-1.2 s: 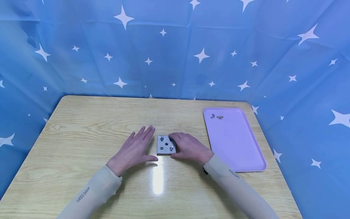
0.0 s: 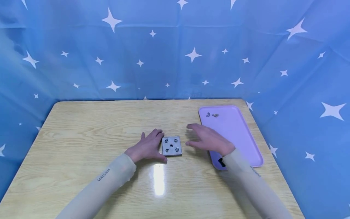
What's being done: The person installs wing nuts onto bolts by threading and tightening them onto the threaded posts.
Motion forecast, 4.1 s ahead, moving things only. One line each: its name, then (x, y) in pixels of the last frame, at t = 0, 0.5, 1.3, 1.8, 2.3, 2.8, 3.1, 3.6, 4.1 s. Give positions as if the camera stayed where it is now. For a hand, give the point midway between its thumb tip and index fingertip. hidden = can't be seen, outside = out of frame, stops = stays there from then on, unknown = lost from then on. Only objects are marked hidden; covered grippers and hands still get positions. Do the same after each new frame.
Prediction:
metal wing nut: (215, 116) (215, 115) (214, 115) (216, 117) (194, 128) (184, 139) (182, 141) (175, 146) (175, 146)
right hand: (191, 135) (215, 112) (218, 116) (221, 120) (200, 131) (189, 141) (185, 142) (180, 149) (179, 148)

